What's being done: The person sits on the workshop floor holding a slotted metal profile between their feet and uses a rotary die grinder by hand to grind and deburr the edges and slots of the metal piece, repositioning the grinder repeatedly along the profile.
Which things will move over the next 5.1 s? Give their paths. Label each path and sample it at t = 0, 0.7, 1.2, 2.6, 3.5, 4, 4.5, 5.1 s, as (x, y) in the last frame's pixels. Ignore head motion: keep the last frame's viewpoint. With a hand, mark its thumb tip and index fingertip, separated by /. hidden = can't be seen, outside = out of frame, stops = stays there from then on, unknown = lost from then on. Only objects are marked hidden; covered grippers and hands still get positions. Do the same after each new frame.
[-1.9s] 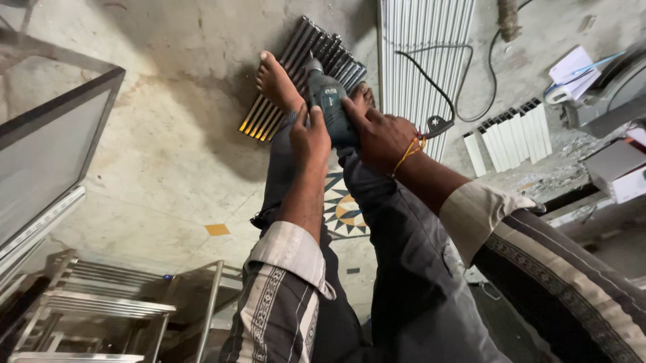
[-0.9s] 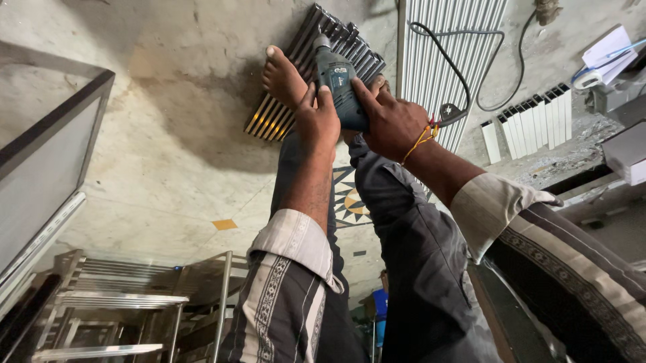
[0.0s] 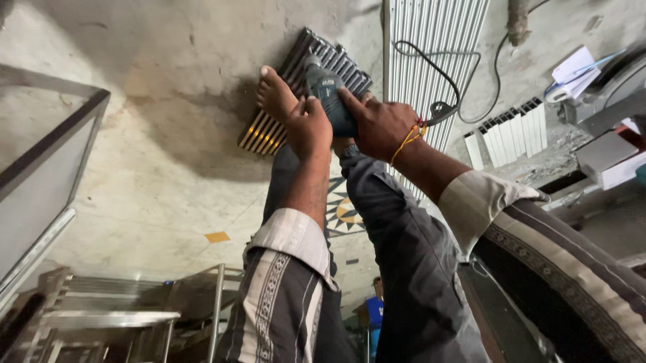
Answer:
dark green corded power drill: (328, 99) (322, 98) (322, 101) (322, 98) (329, 96) (325, 93) (312, 90) (337, 121)
left hand: (312, 99)/(309, 100) (306, 91)/(264, 71) (306, 103)/(305, 102) (306, 101)/(306, 97) (313, 96)/(309, 98) (306, 95)/(274, 78) (291, 81)/(265, 65) (318, 120)/(317, 115)
right hand: (346, 136)/(343, 87) (348, 124)/(337, 86) (348, 136)/(333, 90) (350, 141)/(335, 92) (361, 133)/(343, 84) (351, 123)/(335, 79) (339, 111)/(321, 74) (367, 159)/(353, 113)

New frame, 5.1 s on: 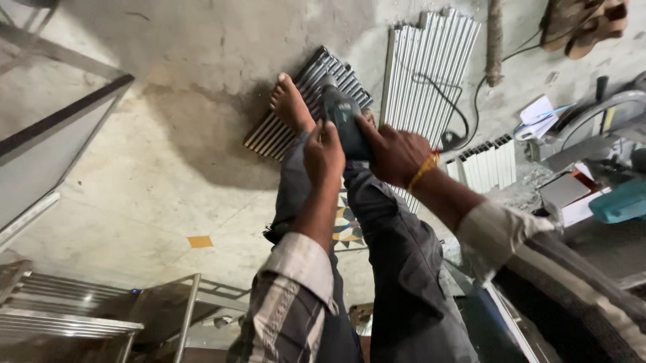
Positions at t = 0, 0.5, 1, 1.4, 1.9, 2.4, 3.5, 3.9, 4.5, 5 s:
dark green corded power drill: (344, 121) (377, 202) (396, 304) (379, 317) (340, 341) (327, 319) (319, 197) (319, 196) (321, 195) (315, 198)
left hand: (327, 118)/(325, 117) (381, 212)/(358, 198) (348, 268)/(365, 265) (339, 276)/(346, 281) (306, 305)/(317, 306) (298, 286)/(308, 284) (331, 202)/(329, 190) (331, 202)/(331, 190) (334, 200)/(330, 188) (322, 202)/(328, 192)
right hand: (368, 156)/(359, 114) (394, 244)/(385, 201) (440, 337)/(412, 309) (417, 343)/(380, 326) outside/(329, 350) (353, 345)/(310, 331) (332, 211)/(310, 197) (335, 211)/(311, 193) (336, 209)/(312, 193) (324, 211)/(309, 197)

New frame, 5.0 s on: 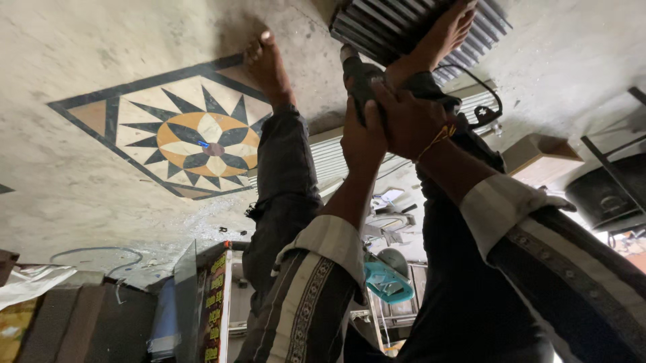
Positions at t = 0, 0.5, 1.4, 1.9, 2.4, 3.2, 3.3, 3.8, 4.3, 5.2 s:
dark green corded power drill: (362, 87) (364, 84) (374, 84) (376, 80) (375, 80) (377, 81) (378, 80) (372, 73) (382, 77) (379, 66)
left hand: (371, 103)/(351, 97) (368, 98)/(361, 85) (387, 105)/(363, 92) (390, 100)/(364, 92) (390, 99)/(362, 88) (392, 97)/(364, 89) (392, 96)/(364, 88) (385, 88)/(360, 83) (395, 97)/(369, 85) (390, 79)/(364, 73)
right hand: (373, 115)/(376, 79) (370, 111)/(370, 76) (384, 118)/(387, 76) (386, 120)/(392, 71) (387, 115)/(389, 68) (387, 115)/(390, 69) (389, 116)/(392, 69) (384, 108)/(386, 62) (394, 114)/(396, 62) (388, 96)/(393, 51)

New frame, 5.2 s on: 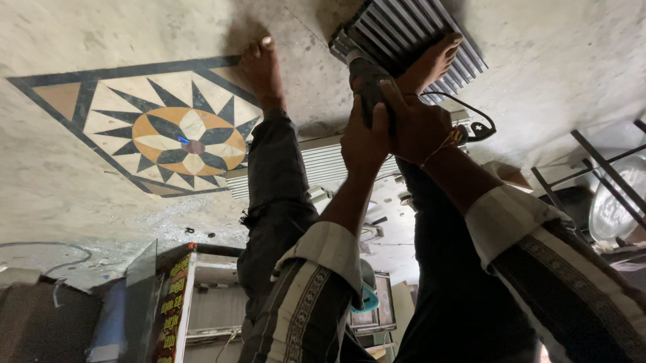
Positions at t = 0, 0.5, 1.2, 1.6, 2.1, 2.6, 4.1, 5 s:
dark green corded power drill: (372, 91) (367, 78) (384, 87) (384, 87) (378, 77) (397, 88) (399, 76) (397, 65)
left hand: (382, 104)/(356, 95) (374, 91)/(356, 81) (394, 106)/(368, 95) (393, 103)/(366, 94) (385, 87)/(362, 82) (406, 110)/(379, 97) (410, 100)/(382, 87) (410, 84)/(380, 76)
right hand: (379, 120)/(387, 80) (373, 104)/(381, 66) (391, 126)/(401, 79) (387, 122)/(399, 76) (383, 106)/(391, 69) (401, 130)/(413, 83) (407, 119)/(414, 78) (402, 107)/(414, 59)

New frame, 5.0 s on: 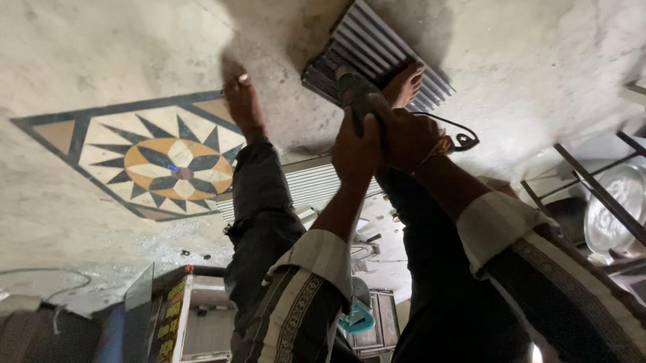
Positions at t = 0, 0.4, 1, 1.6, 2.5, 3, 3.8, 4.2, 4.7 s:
dark green corded power drill: (360, 98) (357, 94) (367, 98) (367, 97) (368, 97) (362, 90) (367, 87) (367, 86) (364, 83)
left hand: (372, 115)/(348, 107) (361, 106)/(344, 101) (380, 116)/(353, 107) (381, 113)/(354, 106) (390, 114)/(358, 103) (378, 108)/(351, 100) (389, 108)/(357, 95) (390, 107)/(358, 94) (379, 98)/(351, 90)
right hand: (368, 135)/(375, 92) (361, 129)/(366, 87) (375, 134)/(381, 89) (374, 136)/(382, 89) (382, 129)/(384, 88) (373, 121)/(374, 84) (382, 121)/(384, 78) (380, 123)/(386, 77) (373, 117)/(377, 71)

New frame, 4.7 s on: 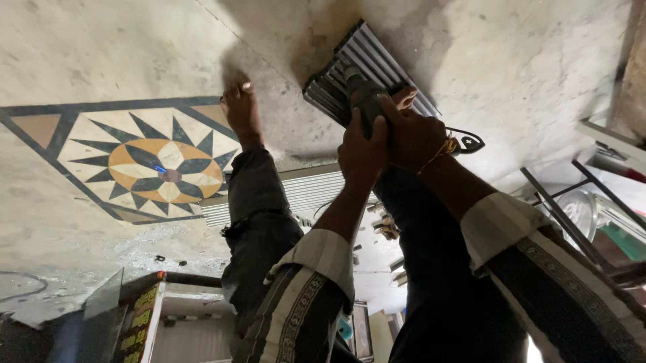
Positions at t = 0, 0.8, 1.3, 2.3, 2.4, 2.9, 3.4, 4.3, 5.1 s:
dark green corded power drill: (368, 103) (379, 101) (377, 98) (381, 96) (382, 94) (382, 92) (378, 88) (388, 93) (393, 86)
left hand: (382, 118)/(355, 108) (398, 117)/(367, 106) (397, 117)/(366, 106) (400, 116)/(370, 103) (401, 115)/(371, 103) (399, 109)/(369, 99) (392, 103)/(366, 96) (408, 109)/(378, 95) (412, 101)/(379, 92)
right hand: (375, 135)/(382, 93) (390, 133)/(396, 91) (388, 134)/(395, 89) (397, 125)/(398, 86) (397, 125)/(399, 84) (390, 126)/(397, 82) (387, 118)/(392, 77) (401, 122)/(402, 86) (404, 118)/(408, 74)

